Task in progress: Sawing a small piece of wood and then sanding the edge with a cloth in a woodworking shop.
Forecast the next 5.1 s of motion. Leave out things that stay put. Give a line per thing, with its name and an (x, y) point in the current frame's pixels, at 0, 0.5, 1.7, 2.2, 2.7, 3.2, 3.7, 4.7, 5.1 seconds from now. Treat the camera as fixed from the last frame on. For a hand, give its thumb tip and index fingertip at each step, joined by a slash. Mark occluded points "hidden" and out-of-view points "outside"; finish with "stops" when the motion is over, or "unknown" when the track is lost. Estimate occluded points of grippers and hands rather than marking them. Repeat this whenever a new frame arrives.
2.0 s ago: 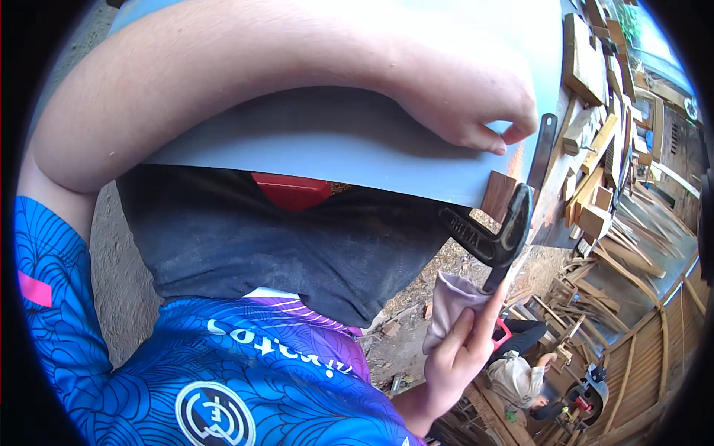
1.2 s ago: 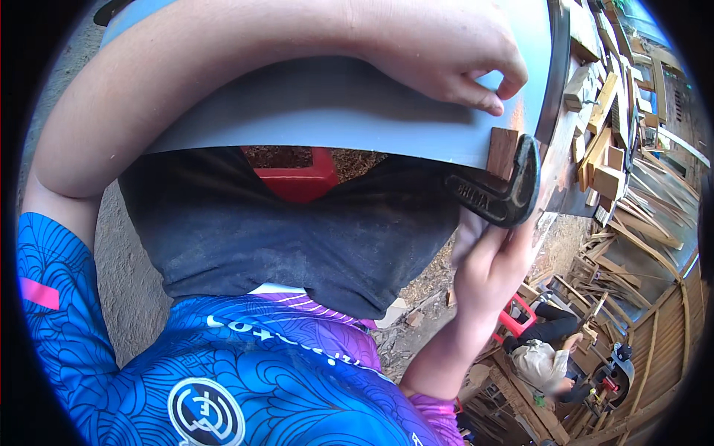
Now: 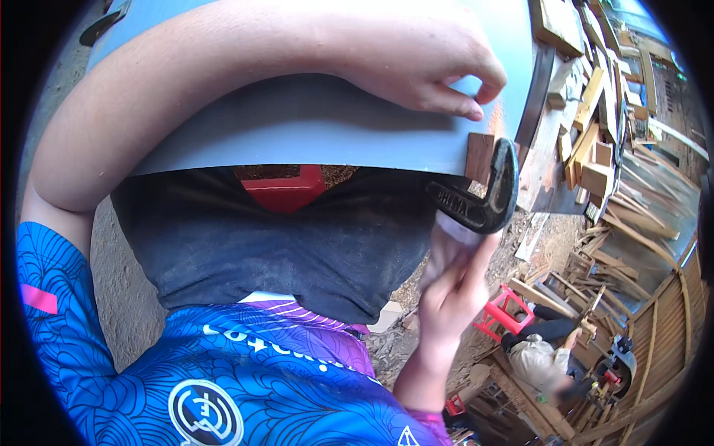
hacksaw blade: (529, 125) (520, 118) (517, 135) (517, 146) (516, 141) (506, 132) (517, 113) (497, 150) (509, 157)
pale lilac cloth: (446, 245) (459, 248) (443, 270) (437, 274) (436, 254) (435, 227) (432, 204) (434, 257) (451, 277)
left hand: (471, 115)/(464, 95) (470, 115)/(466, 96) (463, 110)/(458, 94) (466, 110)/(460, 91) (458, 111)/(460, 96) (448, 88)/(455, 78) (447, 83)/(469, 80) (449, 89)/(470, 86) (461, 108)/(476, 98)
right hand: (459, 252)/(496, 217) (485, 244)/(511, 198) (467, 270)/(504, 226) (459, 271)/(496, 232) (447, 253)/(492, 220) (444, 222)/(489, 190) (453, 192)/(498, 163) (435, 254)/(477, 225) (462, 271)/(502, 224)

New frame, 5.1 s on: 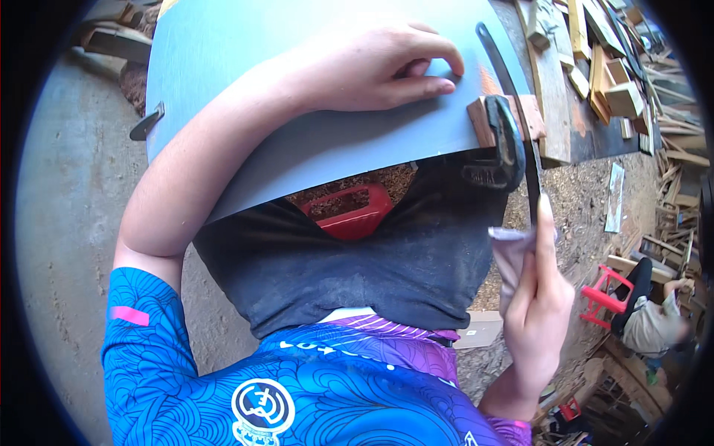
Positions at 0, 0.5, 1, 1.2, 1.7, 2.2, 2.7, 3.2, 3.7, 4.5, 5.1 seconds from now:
hacksaw blade: (522, 117) (530, 117) (518, 90) (502, 67) (508, 88) (519, 102) (533, 117) (528, 109) (526, 85) (523, 95) (511, 83)
pale lilac cloth: (510, 256) (516, 257) (514, 228) (503, 217) (506, 234) (507, 251) (509, 261) (508, 257) (512, 235) (500, 241) (497, 213)
left hand: (452, 92)/(463, 77) (450, 90)/(456, 77) (447, 88)/(454, 76) (447, 89)/(452, 76) (448, 89)/(453, 75) (448, 86)/(447, 74) (454, 85)/(453, 72) (446, 90)/(443, 79) (454, 83)/(462, 70) (440, 87)/(446, 75) (431, 85)/(448, 73)
right hand: (522, 249)/(541, 185) (530, 244)/(544, 183) (528, 222)/(543, 155) (526, 209)/(535, 147) (525, 231)/(542, 166) (529, 245)/(542, 188) (532, 247)/(544, 192) (525, 245)/(541, 189) (527, 225)/(549, 168) (521, 237)/(540, 180) (513, 215)/(532, 157)

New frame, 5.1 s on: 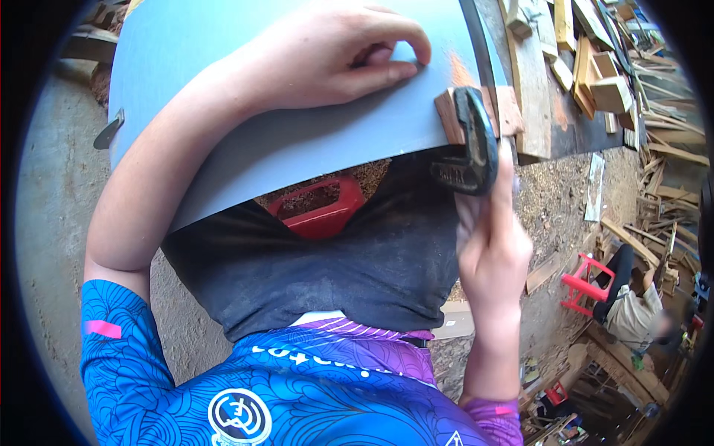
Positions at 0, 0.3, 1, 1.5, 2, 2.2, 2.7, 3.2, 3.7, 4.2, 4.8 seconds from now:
hacksaw blade: (485, 72) (489, 111) (484, 89) (478, 98) (501, 119) (490, 61) (484, 37) (480, 61) (497, 77) (478, 107) (477, 110)
pale lilac cloth: (469, 212) (462, 245) (451, 209) (444, 209) (474, 266) (484, 213) (489, 216) (485, 222) (483, 242) (470, 252) (463, 237)
left hand: (395, 76)/(415, 63) (392, 71)/(427, 62) (381, 64)/(413, 55) (394, 67)/(419, 56) (404, 76)/(425, 62) (404, 74)/(415, 62) (406, 64)/(413, 60) (410, 77)/(420, 66) (414, 71)/(423, 56) (406, 87)/(419, 75) (400, 85)/(416, 75)
right hand: (486, 213)/(507, 152) (477, 243)/(501, 193) (455, 207)/(489, 157) (446, 211)/(480, 173) (483, 259)/(507, 208) (501, 206)/(513, 132) (510, 192)/(515, 132) (514, 215)/(523, 143) (507, 235)/(525, 171) (480, 251)/(508, 186) (479, 232)/(480, 228)

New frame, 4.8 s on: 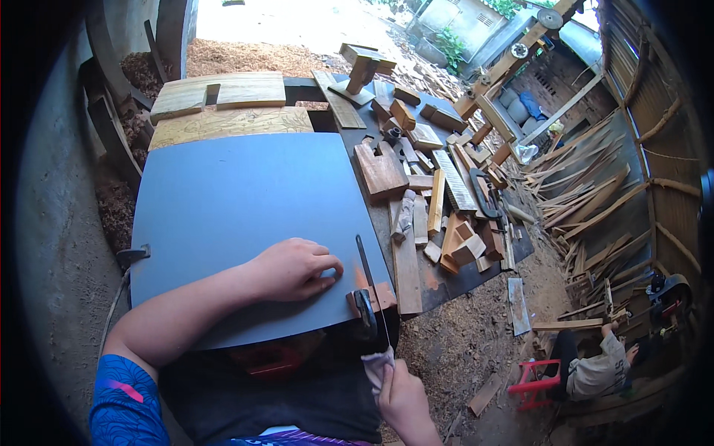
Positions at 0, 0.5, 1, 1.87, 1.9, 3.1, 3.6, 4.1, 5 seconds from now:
hacksaw blade: (374, 290) (384, 272) (375, 251) (370, 270) (370, 271) (372, 267) (376, 275) (368, 280) (426, 303)
pale lilac cloth: (376, 368) (382, 360) (371, 353) (359, 341) (359, 343) (356, 340) (355, 345) (371, 364) (384, 352)
left hand: (327, 283)/(335, 276) (336, 275)/(344, 266) (331, 278)/(340, 269) (318, 269)/(331, 262) (318, 268)/(331, 261) (317, 267)/(332, 258) (313, 268)/(330, 260) (316, 276)/(327, 266) (328, 279)/(324, 276)
right hand: (385, 363)/(387, 361) (391, 348)/(388, 351) (383, 335)/(378, 331) (367, 332)/(365, 336) (368, 336)/(366, 339) (365, 323)/(363, 316) (362, 336)/(360, 333) (383, 357)/(374, 356) (396, 354)/(394, 345)

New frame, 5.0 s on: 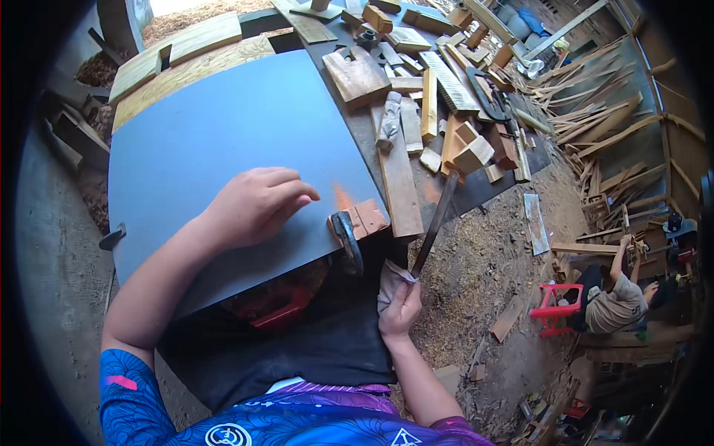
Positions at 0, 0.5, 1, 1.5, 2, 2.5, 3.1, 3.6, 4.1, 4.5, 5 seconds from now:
hacksaw blade: (436, 223) (445, 236) (470, 217) (504, 243) (517, 256) (517, 255) (525, 272) (501, 253) (523, 103) (294, 88) (385, 40)
pale lilac cloth: (393, 284) (394, 282) (404, 278) hidden hidden hidden hidden hidden (422, 183) (338, 175) (347, 155)
left hand: (308, 207)/(304, 204) (318, 225)/(322, 218) (324, 225)/(296, 220) (304, 183)/(274, 200) (304, 185)/(277, 200) (306, 189)/(279, 201) (301, 195)/(271, 202) (295, 161)/(280, 185) (300, 176)/(283, 192) (286, 242)/(268, 252) (289, 236)/(268, 243)
right hand: (406, 286)/(403, 274) (401, 288)/(405, 274) (406, 275)/(402, 262) (401, 278)/(418, 265) (405, 298)/(419, 282) (372, 275)/(383, 256) (415, 335)/(421, 312) (380, 290)/(386, 266) (425, 193)/(426, 183) (361, 176)/(350, 158) (364, 141)/(356, 139)

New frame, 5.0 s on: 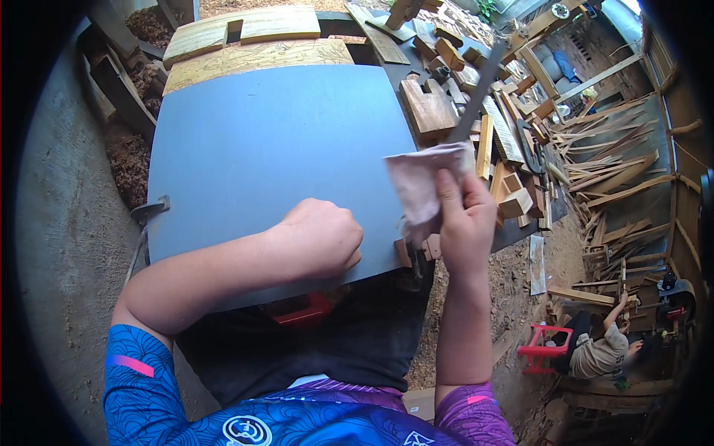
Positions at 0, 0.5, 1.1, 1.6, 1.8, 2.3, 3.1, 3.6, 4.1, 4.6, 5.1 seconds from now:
hacksaw blade: (479, 95) (431, 224) (412, 195) (410, 209) (421, 247) (426, 246) (417, 225) (426, 251) (430, 257) (423, 236) (417, 210)
pale lilac cloth: (424, 186) (441, 314) (413, 303) (413, 300) (421, 328) (422, 326) (413, 306) (419, 329) (427, 340) (414, 320) (409, 298)
left hand: (348, 247)/(324, 250) (393, 267)/(404, 228) (394, 265)/(402, 231) (393, 269)/(395, 238) (399, 267)/(399, 236) (398, 264)/(404, 234) unknown
right hand: (443, 178)/(432, 174) (456, 316)/(461, 283) (424, 300)/(430, 262) (418, 311)/(427, 276) (424, 333)/(436, 302) (428, 335)/(437, 304) (419, 318)/(431, 288) (429, 339)/(437, 308) (434, 337)/(442, 309) (418, 324)/(429, 295) (410, 304)/(426, 274)

